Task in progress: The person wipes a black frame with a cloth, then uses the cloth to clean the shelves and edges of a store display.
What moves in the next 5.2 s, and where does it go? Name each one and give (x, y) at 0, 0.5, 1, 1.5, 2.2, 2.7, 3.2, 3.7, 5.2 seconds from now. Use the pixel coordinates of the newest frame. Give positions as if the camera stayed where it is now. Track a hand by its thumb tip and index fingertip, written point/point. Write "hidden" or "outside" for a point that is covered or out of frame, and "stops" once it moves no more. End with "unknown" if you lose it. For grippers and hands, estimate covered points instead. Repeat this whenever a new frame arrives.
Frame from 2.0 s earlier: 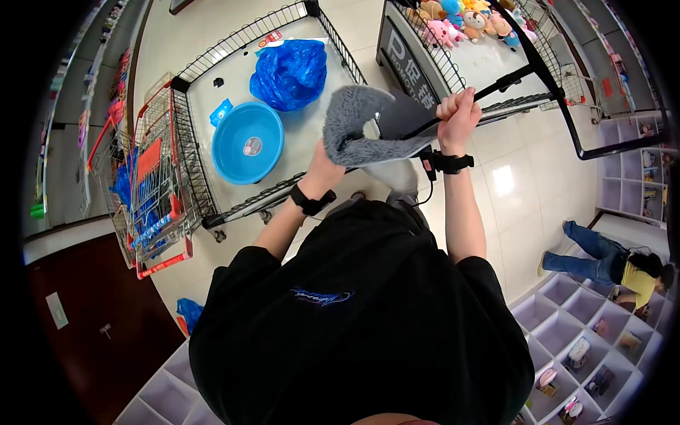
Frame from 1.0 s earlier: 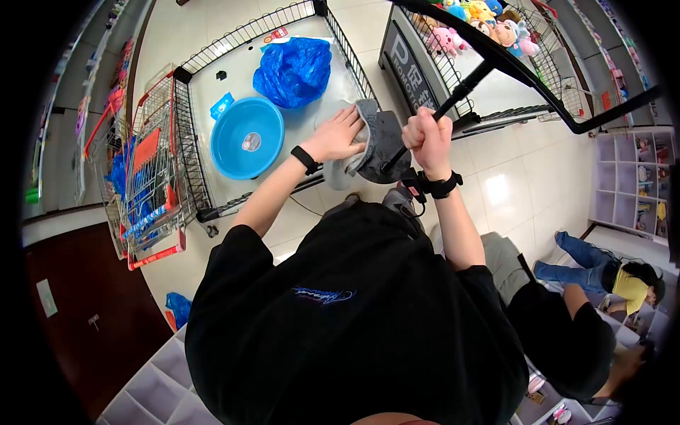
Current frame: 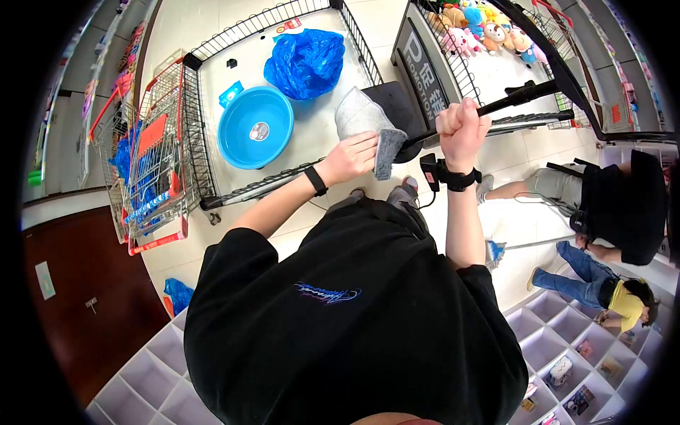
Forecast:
black sign frame stand: (518, 97) (501, 98) (458, 97) (460, 90) (475, 103) (420, 102) (418, 79) (429, 94) (503, 98)
gray cleaning cloth: (370, 127) (369, 132) (381, 141) (367, 161) (364, 177) (336, 184) (352, 164) (356, 161) (352, 133)
left hand: (370, 161)/(377, 152) (367, 154)/(377, 131) (377, 163)/(388, 140) (383, 161)/(385, 156) (371, 152)/(377, 124) (356, 154)/(348, 135) (351, 142)/(345, 118) (368, 157)/(368, 124) (345, 124)/(351, 120)
right hand: (466, 98)/(465, 126) (445, 112)/(452, 134) (416, 132)/(423, 152) (426, 121)/(435, 142) (429, 133)/(443, 152) (388, 144)/(405, 157) (384, 90)/(397, 115) (390, 101)/(403, 123) (461, 80)/(458, 107)

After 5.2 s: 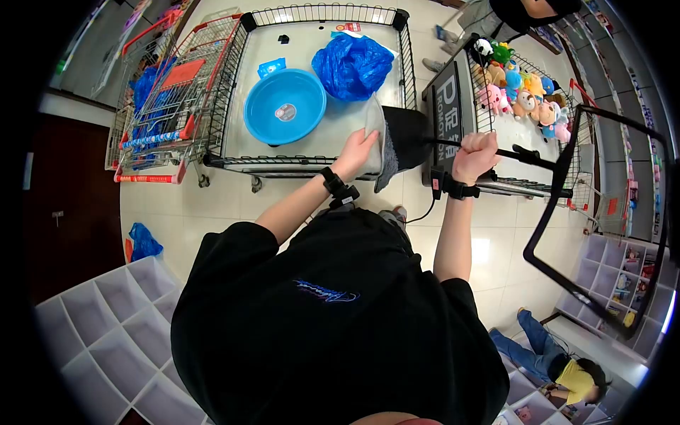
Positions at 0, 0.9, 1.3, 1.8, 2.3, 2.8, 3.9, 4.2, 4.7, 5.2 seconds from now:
black sign frame stand: (523, 156) (535, 169) (534, 171) (540, 172) (539, 172) (538, 166) (429, 93) (408, 93) (400, 97) (399, 98)
gray cleaning cloth: (379, 143) (372, 125) (388, 178) (385, 156) (396, 165) (359, 130) (308, 141) (304, 147) (309, 161) hidden
left hand: (377, 132)/(382, 132) (369, 111)/(396, 121) (389, 158)/(397, 152) (378, 124)/(403, 127) (384, 131)/(405, 133) (340, 108)/(364, 107) (283, 134)/(305, 124) (278, 143)/(297, 131) (285, 158)/(302, 147) unknown
right hand: (493, 130)/(483, 152) (506, 142)/(495, 162) (502, 143)/(490, 162) (513, 145)/(501, 160) (511, 143)/(497, 158) (509, 142)/(498, 160) (412, 93)/(413, 110) (391, 100)/(397, 114) (384, 108)/(392, 117) (382, 112)/(387, 121)

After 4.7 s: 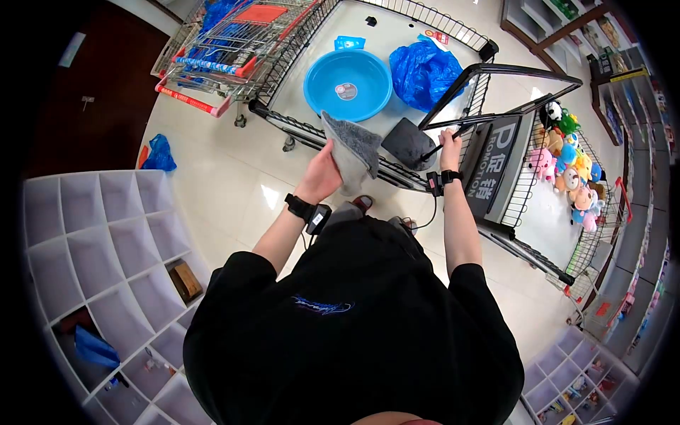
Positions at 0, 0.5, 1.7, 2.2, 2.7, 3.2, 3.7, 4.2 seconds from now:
gray cleaning cloth: (353, 151) hidden (416, 183) (447, 230) (507, 304) (530, 352) (550, 357) (568, 357)
right hand: (442, 130)/(446, 141) (438, 132)/(440, 143) (425, 208)/(420, 209) (434, 251)/(427, 249) (491, 316)/(480, 311) (511, 346)/(506, 343) (538, 360)/(535, 360) (557, 362)/(557, 365)

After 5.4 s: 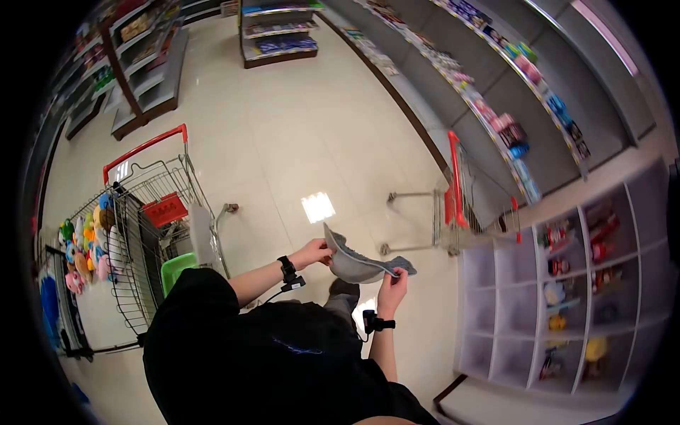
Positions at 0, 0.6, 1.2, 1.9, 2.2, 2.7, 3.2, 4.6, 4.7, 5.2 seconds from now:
gray cleaning cloth: (361, 263) (317, 132) (247, 70) (170, 51) (136, 68) (100, 72) (91, 60) (97, 42) stops
left hand: (334, 249)/(336, 251) (295, 151)/(295, 150) (234, 78)/(241, 87) (158, 65)/(177, 61) (128, 84)/(142, 76) (86, 90)/(93, 87) (91, 77)/(93, 78) (91, 55)/(91, 55) (91, 54)/(91, 55) (88, 57)/(88, 59)
right hand: (389, 270)/(391, 272) (335, 122)/(337, 120) (251, 62)/(252, 60) (175, 40)/(175, 39) (139, 55)/(137, 56) (109, 56)/(108, 57) (91, 60)/(90, 59) (95, 47)/(100, 37) (96, 47)/(103, 36) (90, 47)/(97, 37)

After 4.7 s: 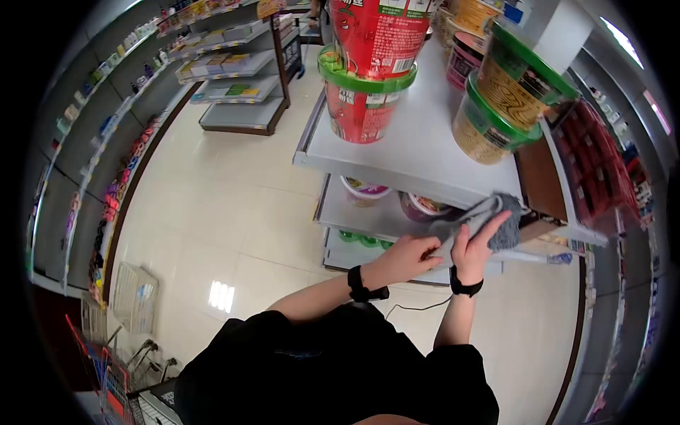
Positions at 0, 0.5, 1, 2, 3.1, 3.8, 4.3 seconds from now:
gray cleaning cloth: (480, 222) (465, 218) (351, 195) (484, 226) (241, 161) (302, 103) (310, 110)
left hand: (442, 263)/(432, 252) (418, 255)/(407, 250) (304, 225)/(294, 220) (436, 260)/(423, 253) (229, 165)/(251, 163) (285, 132)/(311, 116) (303, 139)/(330, 96)
right hand: (461, 227)/(502, 212) (445, 213)/(500, 212) (330, 190)/(383, 180) (472, 217)/(514, 209) (246, 177)/(236, 154) (273, 139)/(281, 115) (288, 127)/(299, 105)

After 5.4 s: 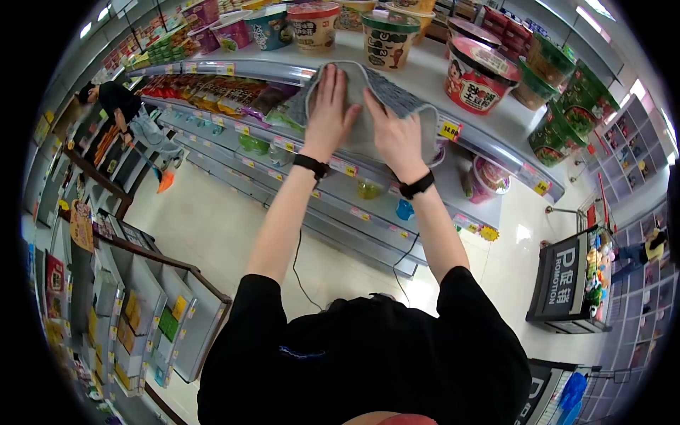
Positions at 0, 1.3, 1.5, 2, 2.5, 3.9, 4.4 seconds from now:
gray cleaning cloth: (363, 112) (506, 172) (501, 167) (486, 159) (431, 146) (320, 104) (272, 89)
left hand: (358, 107)/(342, 71) (520, 164)/(515, 143) (519, 165)/(512, 144) (506, 160)/(498, 138) (466, 142)/(461, 115) (337, 82)/(332, 72) (285, 73)/(282, 62)
right hand: (380, 118)/(369, 90) (535, 190)/(540, 175) (541, 180)/(541, 172) (532, 169)/(531, 155) (489, 139)/(493, 128) (361, 82)/(365, 73) (308, 69)/(309, 62)

